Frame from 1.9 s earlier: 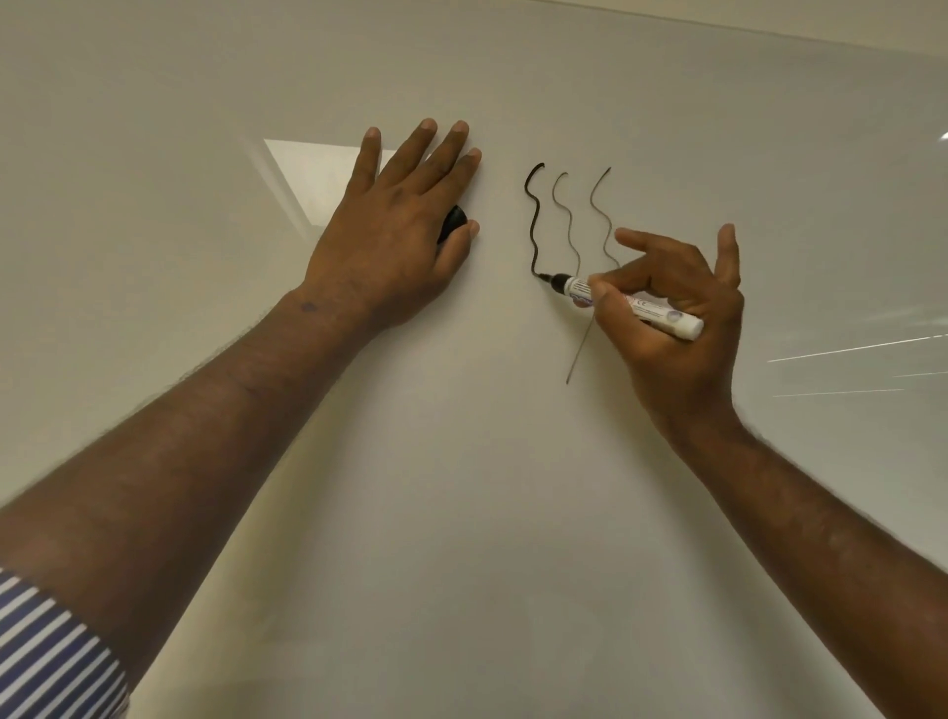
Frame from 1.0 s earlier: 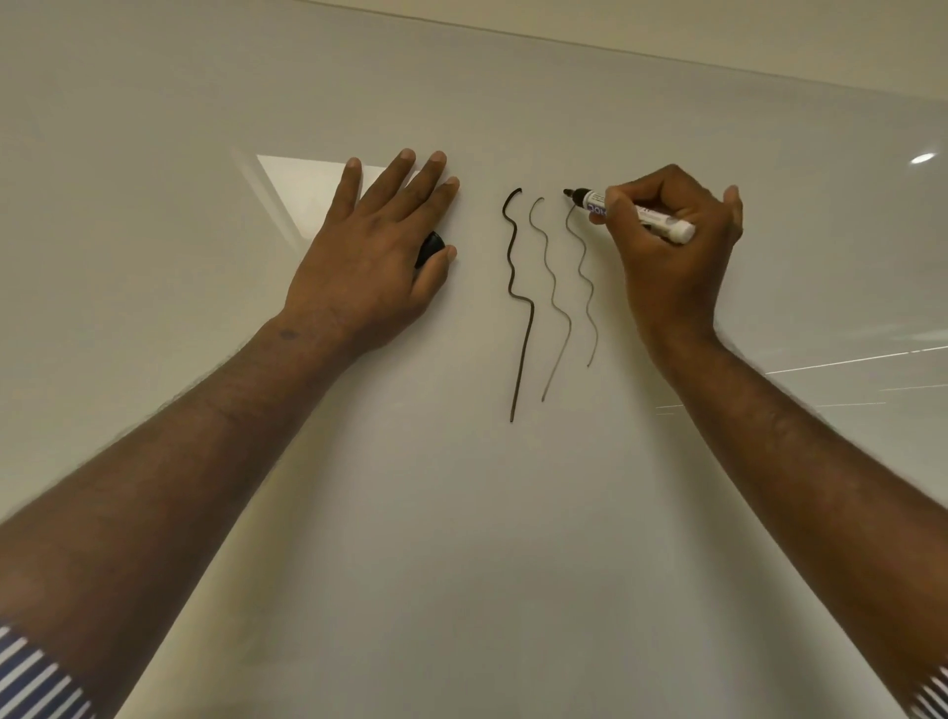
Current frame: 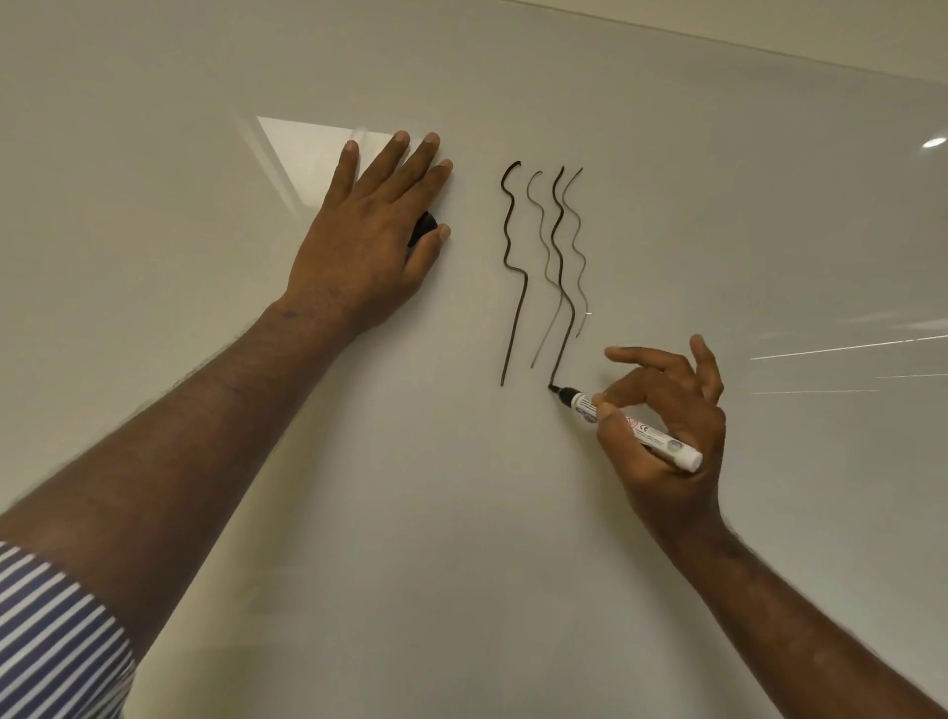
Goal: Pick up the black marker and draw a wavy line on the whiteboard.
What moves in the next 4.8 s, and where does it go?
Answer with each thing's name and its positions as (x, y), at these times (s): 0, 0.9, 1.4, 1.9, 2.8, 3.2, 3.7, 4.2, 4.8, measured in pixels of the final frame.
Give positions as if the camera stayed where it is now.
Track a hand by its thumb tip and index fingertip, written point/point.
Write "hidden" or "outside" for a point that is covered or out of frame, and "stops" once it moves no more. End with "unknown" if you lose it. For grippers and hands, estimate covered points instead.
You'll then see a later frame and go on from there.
black marker with printed label: (628, 427) (608, 577) (544, 625) (520, 624) outside outside outside outside outside
black marker cap: (424, 227) (399, 496) (401, 615) (430, 631) hidden hidden hidden hidden hidden
left hand: (440, 221)/(441, 158) (400, 491)/(422, 510) (398, 608)/(421, 591) (399, 613)/(445, 597) outside outside outside outside outside
right hand: (606, 398)/(601, 414) (616, 590)/(605, 573) (551, 654)/(543, 651) (528, 643)/(517, 652) outside outside outside outside outside

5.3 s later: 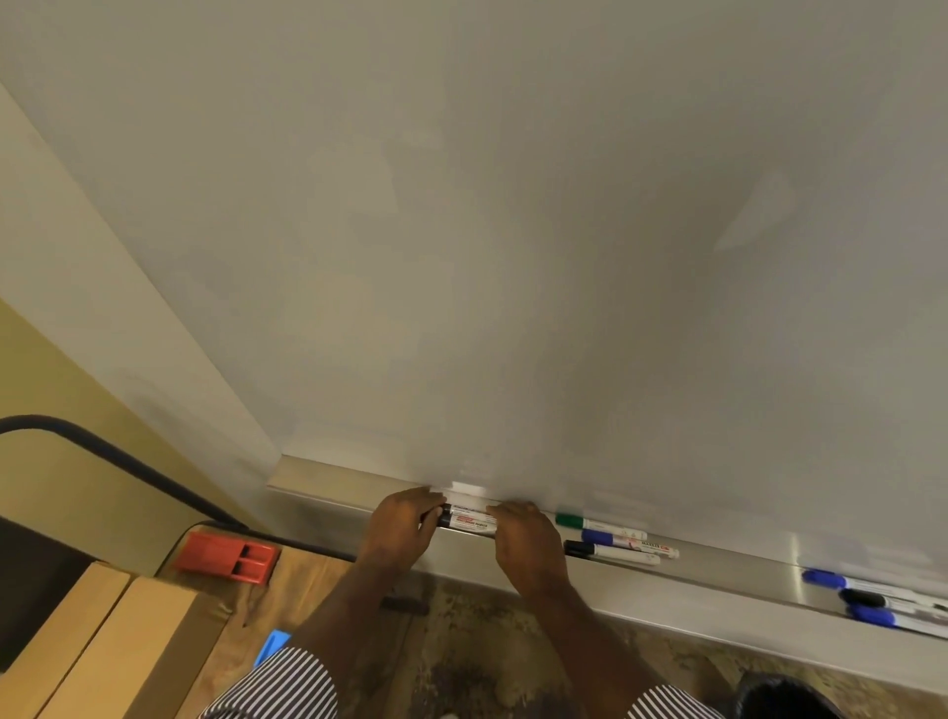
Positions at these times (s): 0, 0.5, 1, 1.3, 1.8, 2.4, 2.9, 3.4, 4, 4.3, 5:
black marker with printed label: (468, 514) (445, 508) (445, 508) (445, 508) (445, 508) (445, 508) (445, 508) (445, 508) hidden hidden hidden
black marker with plain white barrel: (613, 553) (613, 553) (610, 555) (615, 559) (660, 543) outside outside outside outside hidden hidden
tapered black marker cap: hidden hidden hidden hidden hidden hidden (930, 460) (830, 426) outside outside hidden
left hand: (437, 509)/(442, 495) (504, 508)/(510, 495) (590, 561)/(585, 557) (582, 593)/(592, 562) (617, 517)/(630, 520) (838, 491)/(810, 475) outside (811, 403)/(864, 409) outside outside unknown
right hand: (498, 543)/(491, 521) (539, 535)/(532, 515) (619, 588)/(617, 565) (623, 590)/(617, 561) (669, 547)/(665, 540) outside/(918, 474) outside/(941, 462) outside/(935, 460) outside unknown

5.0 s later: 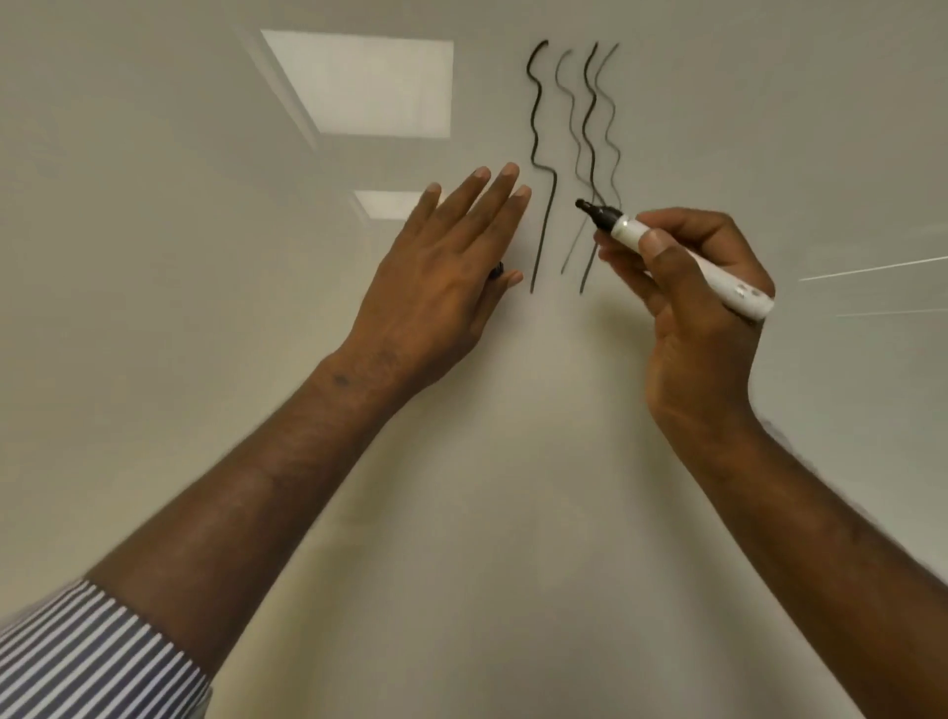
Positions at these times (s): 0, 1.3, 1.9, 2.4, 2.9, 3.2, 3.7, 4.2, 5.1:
black marker with plain white barrel: (677, 261) (578, 186) (587, 331) (712, 114) (713, 125) (730, 192) (729, 272) (714, 361) (615, 600)
tapered black marker cap: (496, 271) (452, 160) (451, 164) (451, 167) (450, 169) (449, 171) (448, 176) (441, 191) (403, 522)
left hand: (512, 261)/(510, 184) (465, 145)/(459, 80) (463, 149)/(459, 81) (459, 151)/(458, 88) (461, 154)/(458, 91) (459, 156)/(457, 91) (456, 163)/(457, 99) (456, 176)/(452, 116) (421, 489)/(460, 467)
right hand: (645, 235)/(641, 227) (549, 167)/(559, 171) (552, 312)/(553, 310) (679, 79)/(684, 90) (681, 90)/(683, 106) (697, 168)/(698, 181) (689, 247)/(689, 257) (671, 336)/(668, 343) (585, 571)/(566, 577)

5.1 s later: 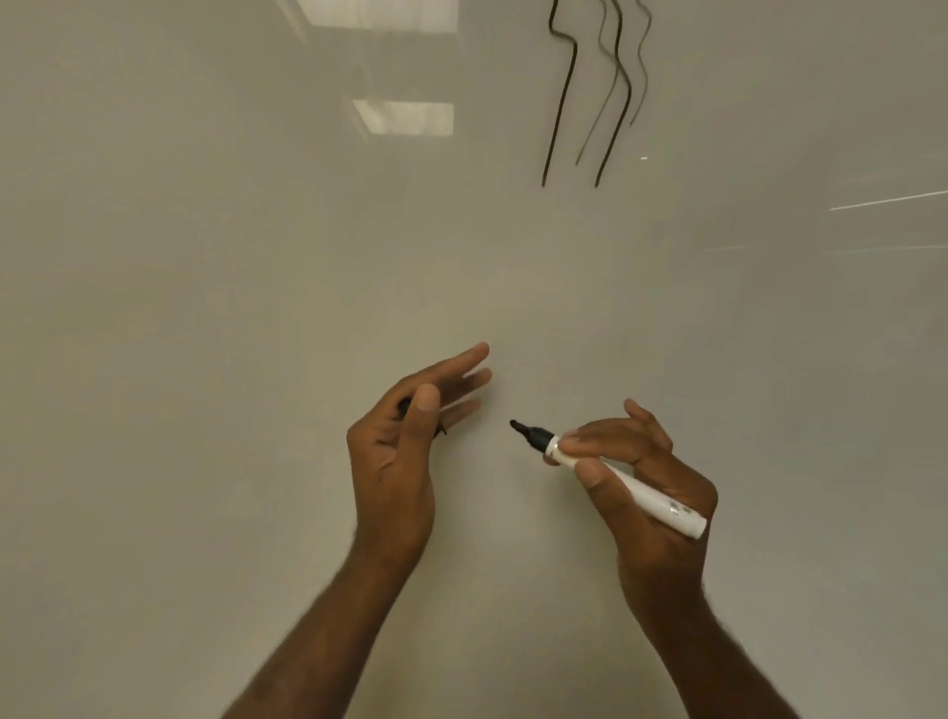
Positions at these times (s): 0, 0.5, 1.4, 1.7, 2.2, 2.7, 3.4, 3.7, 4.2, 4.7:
black marker with plain white barrel: (612, 479) (547, 542) (542, 530) (543, 515) (541, 509) (477, 562) (485, 659) (540, 699) outside outside
tapered black marker cap: (410, 409) (442, 469) (463, 483) (467, 478) hidden hidden hidden hidden hidden hidden
left hand: (427, 377)/(466, 362) (418, 429)/(486, 423) (439, 443)/(513, 434) (428, 456)/(508, 436) (501, 499)/(496, 451) (450, 565)/(449, 544) (455, 670)/(461, 633) (509, 713)/(515, 670) outside outside
right hand: (584, 455)/(566, 460) (546, 513)/(520, 507) (535, 507)/(526, 496) (542, 498)/(528, 486) (549, 491)/(534, 487) (512, 574)/(501, 549) (514, 674)/(506, 625) (574, 718)/(559, 669) outside outside

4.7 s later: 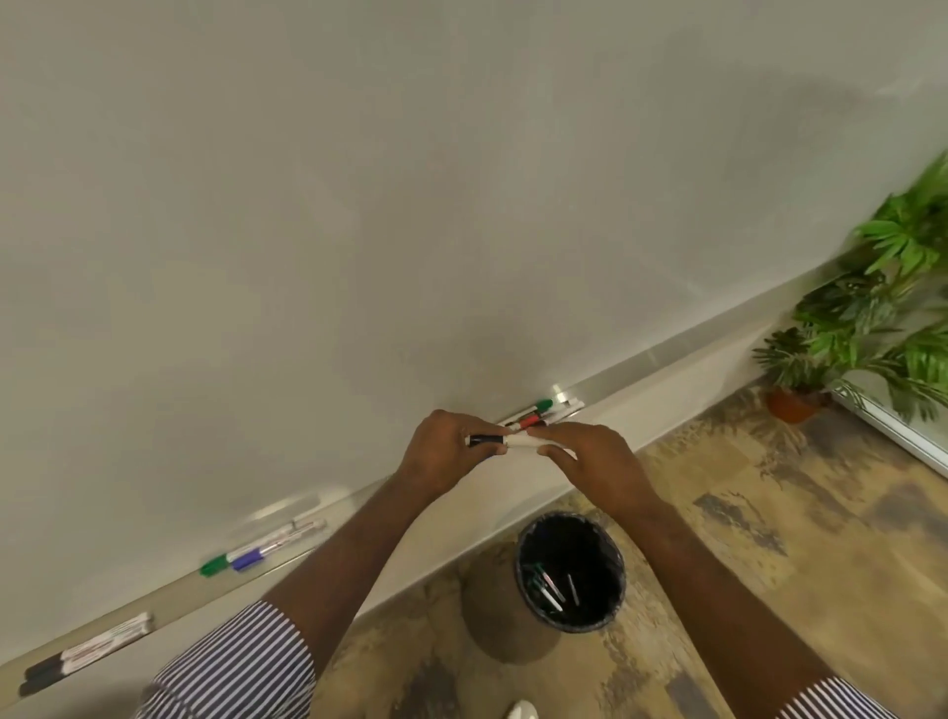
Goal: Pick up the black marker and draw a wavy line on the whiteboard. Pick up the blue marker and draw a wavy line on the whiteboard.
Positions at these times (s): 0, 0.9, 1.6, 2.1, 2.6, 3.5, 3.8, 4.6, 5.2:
black marker with plain white barrel: (518, 442) (594, 535) hidden hidden hidden hidden hidden hidden hidden
blue marker with white barrel: (492, 448) (492, 448) (492, 448) (488, 451) (480, 456) (347, 370) (198, 351) (63, 358) (169, 266)
left hand: (502, 451)/(507, 432) (597, 484)/(596, 462) (485, 458)/(483, 437) (474, 460)/(473, 444) (460, 461)/(460, 453) (268, 365)/(296, 389) (87, 371)/(152, 346) outside outside/(16, 280)
right hand: (540, 452)/(530, 431) (620, 485)/(613, 461) (520, 458)/(509, 437) (509, 466)/(496, 449) (485, 456)/(476, 450) (338, 364)/(331, 359) (157, 339)/(152, 350) (45, 341)/outside (125, 247)/(105, 264)

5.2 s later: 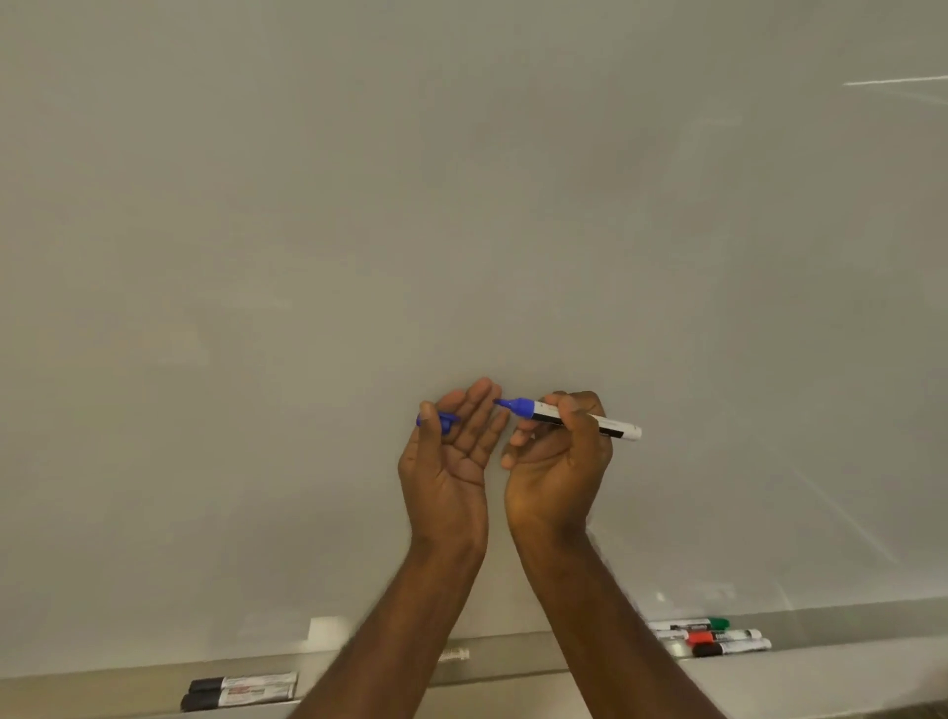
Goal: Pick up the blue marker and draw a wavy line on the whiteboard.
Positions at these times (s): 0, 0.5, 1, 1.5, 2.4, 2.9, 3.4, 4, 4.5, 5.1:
blue marker with white barrel: (570, 418) (709, 168) outside outside outside outside outside outside outside outside
blue marker cap: (438, 421) (499, 173) outside outside outside outside outside outside outside outside
left hand: (432, 404)/(469, 396) (538, 153)/(563, 160) outside outside outside outside outside outside outside outside
right hand: (563, 401)/(546, 409) (691, 143)/(680, 154) outside outside outside outside outside outside outside outside

